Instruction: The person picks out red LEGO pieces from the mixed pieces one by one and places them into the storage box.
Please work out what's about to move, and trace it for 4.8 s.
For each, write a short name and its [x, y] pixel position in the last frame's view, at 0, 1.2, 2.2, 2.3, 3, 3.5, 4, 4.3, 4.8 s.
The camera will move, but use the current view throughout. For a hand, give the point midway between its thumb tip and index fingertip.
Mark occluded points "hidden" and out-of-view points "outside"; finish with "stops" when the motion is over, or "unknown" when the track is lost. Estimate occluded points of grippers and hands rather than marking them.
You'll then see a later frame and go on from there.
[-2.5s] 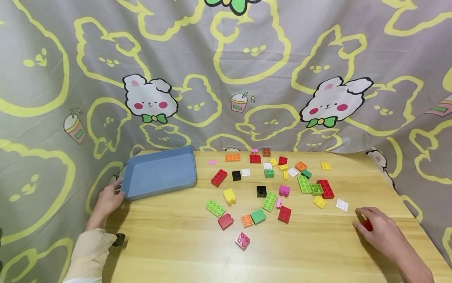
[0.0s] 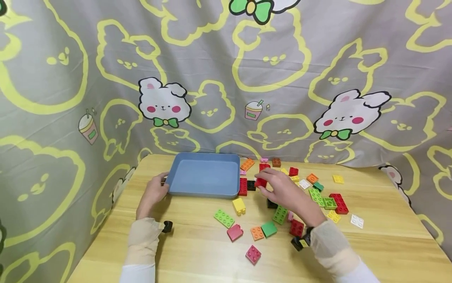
red square LEGO brick: [262, 182] [210, 182] [218, 183] stops
long red LEGO brick: [243, 187] [243, 187] [243, 187] [243, 187] [243, 187] [246, 182] [246, 182] [247, 184] [251, 179]
right hand: [256, 184] [206, 183] [215, 176] [221, 173] [249, 173] [242, 182] [240, 186] [241, 187] [244, 182]

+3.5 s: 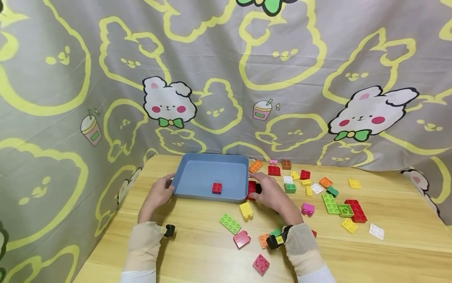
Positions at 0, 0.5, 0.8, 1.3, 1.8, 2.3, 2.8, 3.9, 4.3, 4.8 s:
blue plastic tray: [211, 176] [211, 176] [211, 176] [211, 176] [211, 176] [216, 177] [218, 177] stops
long red LEGO brick: [252, 189] [252, 189] [253, 190] [258, 185] [260, 181] [251, 182] [245, 187] [240, 188] stops
left hand: [172, 180] [172, 180] [172, 180] [173, 180] [175, 180] [178, 181] [181, 180] stops
right hand: [249, 185] [247, 189] [248, 190] [252, 186] [254, 180] [244, 181] [238, 188] [235, 187] [242, 185] [245, 202]

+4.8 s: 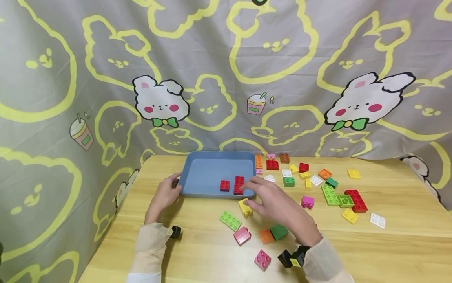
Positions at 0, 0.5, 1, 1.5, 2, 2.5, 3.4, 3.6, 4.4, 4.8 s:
red square LEGO brick: [263, 259] [263, 259] [258, 259] [257, 254] [255, 250] [246, 218] [215, 181] [211, 180] [204, 186] [203, 187]
right hand: [242, 200] [247, 243] [252, 264] [251, 270] [249, 252] [244, 223] [212, 184] [209, 184] [202, 188] [199, 187]

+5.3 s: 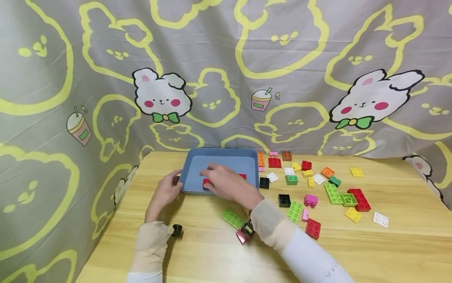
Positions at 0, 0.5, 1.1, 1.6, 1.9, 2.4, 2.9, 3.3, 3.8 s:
right hand: [201, 182] [217, 193] [235, 226] [239, 239] stops

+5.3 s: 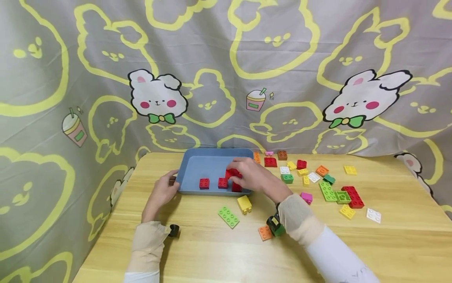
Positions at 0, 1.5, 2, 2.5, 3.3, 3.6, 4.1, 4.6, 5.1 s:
red square LEGO brick: [232, 173] [238, 166] stops
right hand: [228, 177] [236, 165] [250, 165] [280, 186] [309, 222] [305, 226] [301, 230] [303, 232] [308, 232]

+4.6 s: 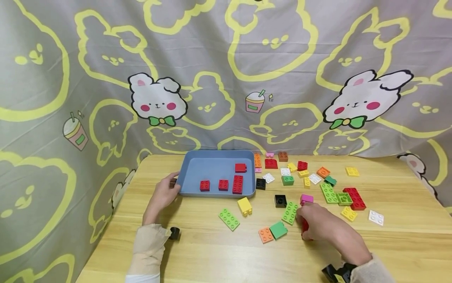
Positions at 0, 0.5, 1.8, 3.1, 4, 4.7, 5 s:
red six-stud LEGO brick: [305, 226] [308, 226] [280, 199] [224, 166] [222, 172] stops
right hand: [303, 234] [308, 234] [276, 205] [221, 171] [218, 171] [243, 155] [260, 158]

